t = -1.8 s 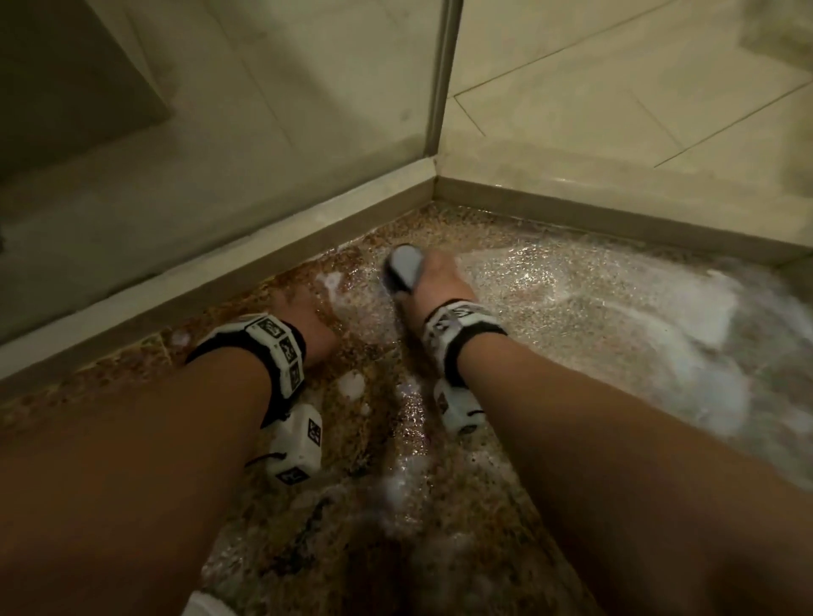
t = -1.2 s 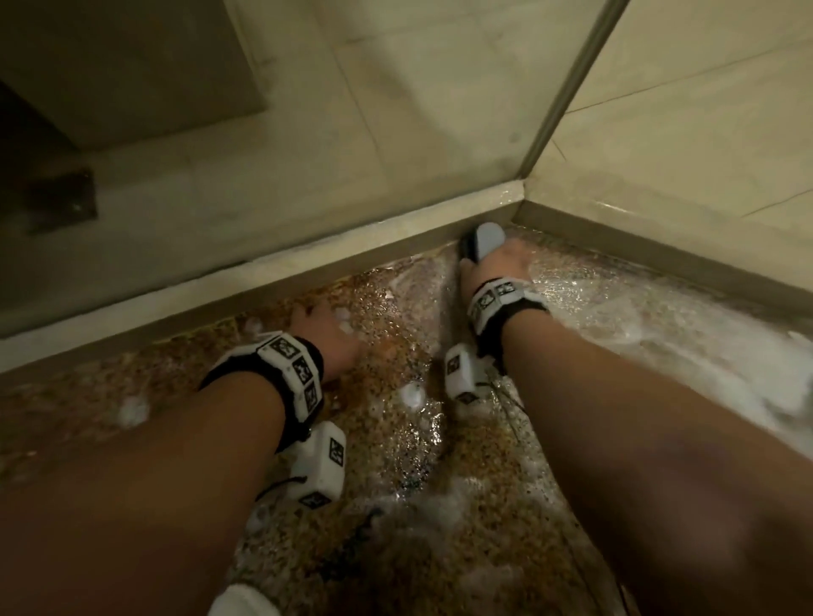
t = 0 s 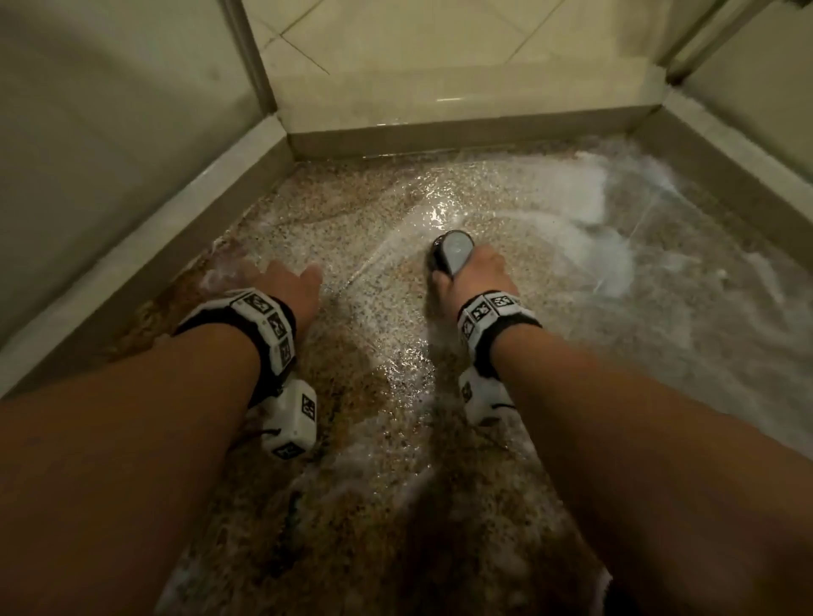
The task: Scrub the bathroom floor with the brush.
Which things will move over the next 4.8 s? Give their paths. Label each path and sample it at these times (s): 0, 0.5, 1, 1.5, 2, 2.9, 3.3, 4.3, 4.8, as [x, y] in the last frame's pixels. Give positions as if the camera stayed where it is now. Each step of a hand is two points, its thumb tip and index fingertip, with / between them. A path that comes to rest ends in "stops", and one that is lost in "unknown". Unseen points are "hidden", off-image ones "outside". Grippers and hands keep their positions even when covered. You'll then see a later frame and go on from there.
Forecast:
dark scrub brush with grey top: [455, 255] [557, 307] [572, 344] [461, 275] [344, 257] [381, 181] [261, 217] [526, 179] [627, 203]
left hand: [315, 268]/[276, 269] [395, 284]/[359, 262] [420, 267]/[387, 252] [395, 266]/[367, 243] [294, 301]/[270, 299] [262, 337]/[166, 327] [253, 352]/[171, 329] [256, 309]/[232, 330] [320, 282]/[298, 276]
right hand: [438, 274]/[476, 259] [537, 321]/[576, 318] [555, 358]/[590, 349] [451, 293]/[480, 273] [350, 274]/[371, 248] [364, 202]/[410, 179] [270, 240]/[287, 202] [509, 196]/[549, 186] [606, 212]/[652, 214]

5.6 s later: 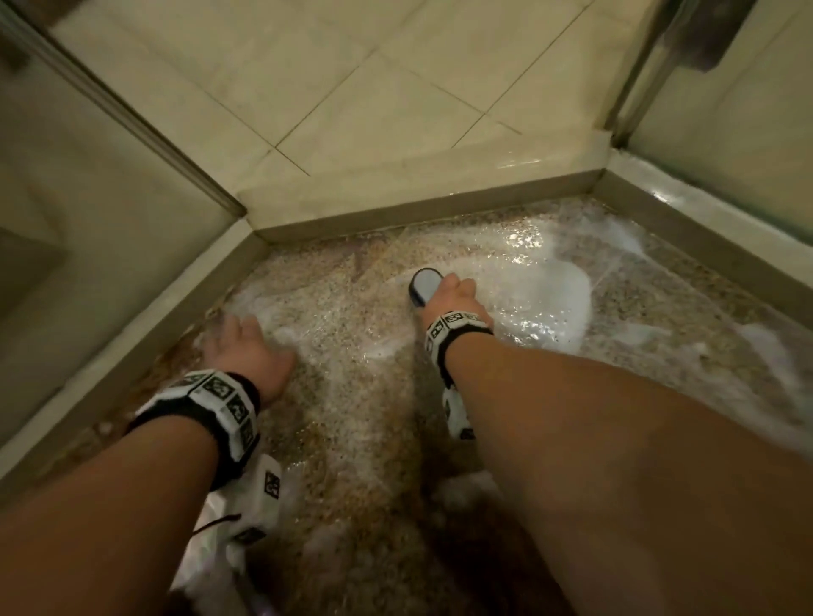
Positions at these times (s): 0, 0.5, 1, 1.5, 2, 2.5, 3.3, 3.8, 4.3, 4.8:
dark scrub brush with grey top: [429, 290] [583, 275] [585, 348] [753, 574] [617, 471] [427, 346] [462, 374] [459, 427] [493, 425] [412, 381]
left hand: [290, 342]/[244, 317] [412, 295]/[385, 266] [451, 300]/[442, 270] [441, 314]/[430, 270] [465, 319]/[471, 280] [437, 308]/[443, 293] [429, 311]/[426, 277] [450, 380]/[474, 303] [439, 381]/[475, 302] [433, 362]/[469, 294]
right hand: [431, 310]/[452, 292] [562, 284]/[603, 287] [562, 355]/[606, 369] [707, 542]/[750, 603] [587, 466]/[630, 498] [428, 361]/[450, 358] [442, 383]/[481, 389] [440, 433]/[481, 446] [472, 425]/[511, 449] [398, 394]/[429, 398]

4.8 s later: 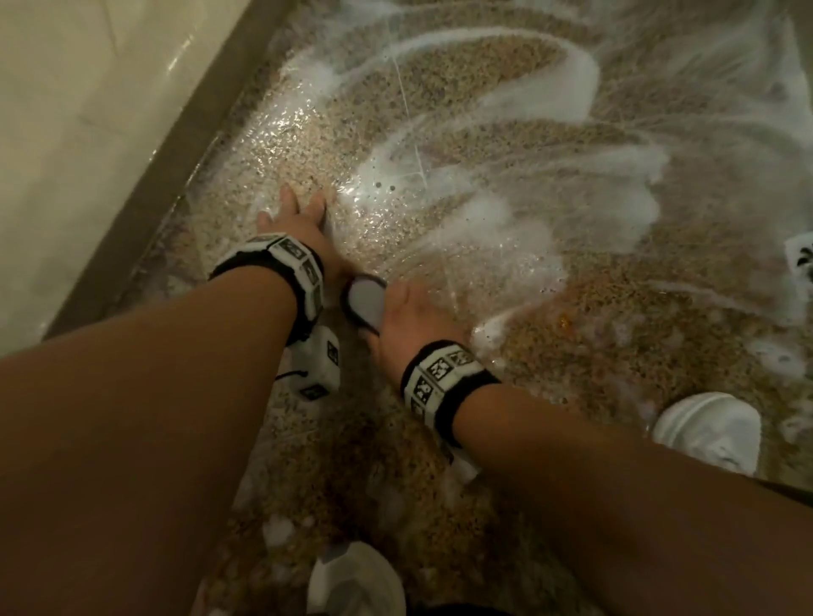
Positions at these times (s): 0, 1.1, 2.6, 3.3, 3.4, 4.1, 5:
dark scrub brush with grey top: [368, 304] [618, 261] [480, 235] [498, 265] [550, 247] [680, 237] [671, 219]
left hand: [363, 271]/[320, 189] [443, 237]/[415, 172] [432, 175]/[406, 162] [465, 160]/[442, 149] [497, 149]/[456, 155] [561, 172]/[515, 160] [575, 177]/[519, 145]
right hand: [372, 326]/[396, 299] [592, 272]/[644, 266] [484, 257]/[505, 226] [505, 281]/[523, 255] [546, 266]/[573, 244] [662, 252]/[700, 244] [651, 233]/[691, 227]

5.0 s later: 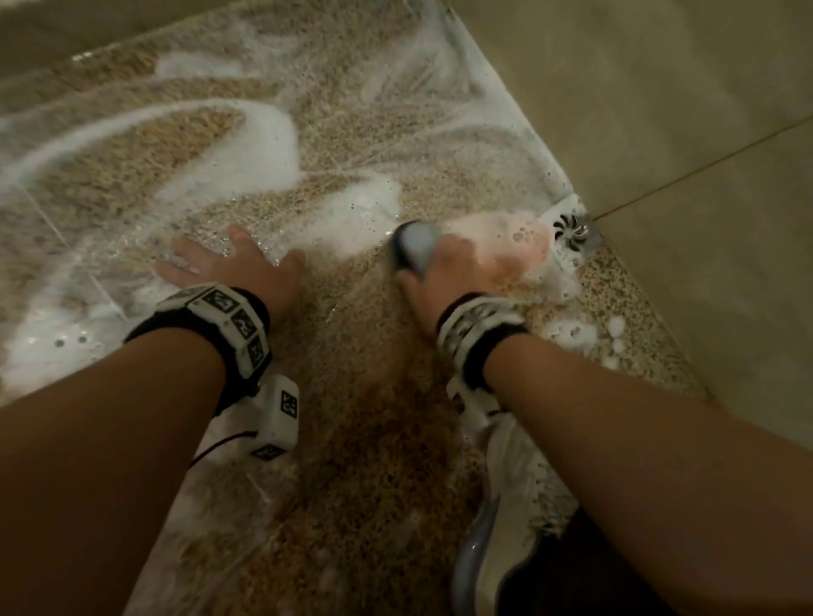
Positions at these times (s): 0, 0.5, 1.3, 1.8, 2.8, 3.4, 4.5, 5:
dark scrub brush with grey top: [418, 249] [499, 188] [418, 202] [499, 173] [449, 139] [455, 136] [644, 311] [597, 339]
left hand: [299, 245]/[233, 227] [273, 247]/[233, 225] [299, 220]/[234, 234] [286, 238]/[232, 223] [271, 156]/[214, 135] [320, 49]/[281, 9] [474, 267]/[470, 226] [469, 276]/[466, 208]
right hand: [403, 272]/[442, 248] [477, 202]/[529, 196] [403, 226]/[441, 201] [480, 186]/[523, 184] [447, 155]/[470, 125] [453, 155]/[475, 130] [617, 299]/[635, 339] [580, 318]/[597, 370]

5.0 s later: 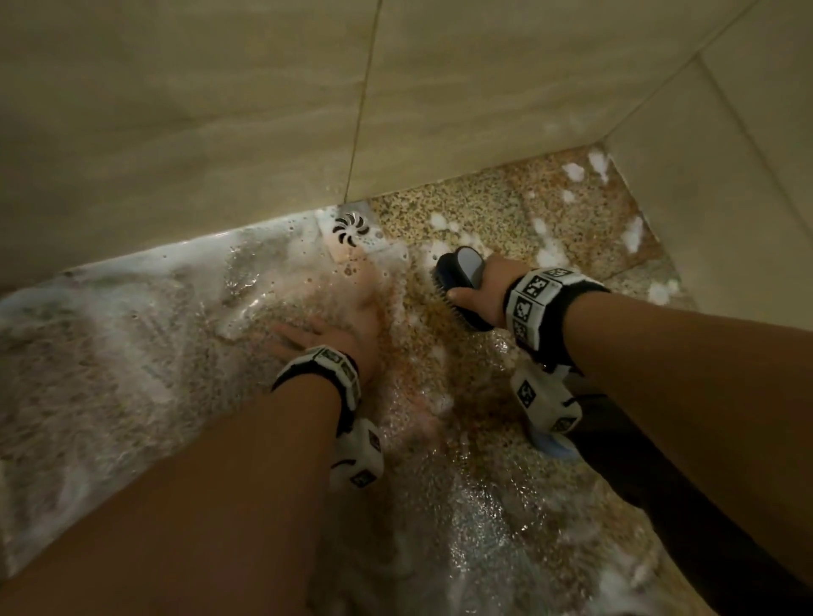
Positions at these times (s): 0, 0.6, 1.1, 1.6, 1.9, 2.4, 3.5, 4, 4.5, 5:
dark scrub brush with grey top: [465, 282] [530, 350] [539, 381] [425, 401] [511, 325] [504, 305] [475, 279] [429, 277] [407, 278] [418, 293]
left hand: [370, 340]/[303, 319] [377, 374]/[326, 341] [380, 378]/[319, 325] [364, 420]/[325, 346] [383, 424]/[325, 335] [386, 423]/[324, 330] stops
right hand: [448, 290]/[485, 289] [513, 356]/[561, 338] [526, 395]/[556, 369] [422, 419]/[433, 370] [495, 336]/[524, 316] [492, 318]/[528, 283] [464, 293]/[479, 247] [422, 292]/[429, 243] [400, 293]/[400, 243] [409, 308]/[410, 260]

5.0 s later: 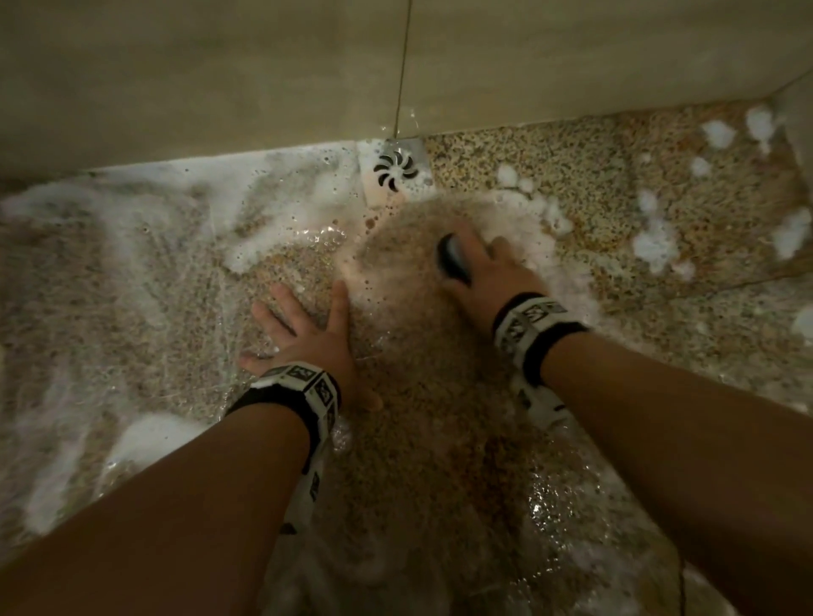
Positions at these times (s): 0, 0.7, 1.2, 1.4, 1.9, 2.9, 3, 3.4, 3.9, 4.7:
dark scrub brush with grey top: [459, 259] [612, 378] [546, 450] [586, 400] [589, 444] [613, 481] [559, 479] [639, 509] [697, 576] [566, 461]
left hand: [385, 402]/[339, 280] [386, 409]/[341, 284] [365, 385]/[417, 292] [394, 411]/[398, 315] [399, 420]/[394, 315] [488, 470]/[476, 353] [494, 481]/[479, 362] [495, 500]/[478, 365] [483, 499]/[473, 365] [490, 472]/[509, 378]
right hand: [444, 276]/[457, 216] [592, 385]/[635, 343] [529, 460]/[560, 410] [559, 406]/[606, 368] [563, 451]/[613, 417] [596, 500]/[644, 462] [547, 502]/[588, 452] [621, 523]/[675, 491] [674, 580]/[741, 581] [560, 481]/[588, 432]

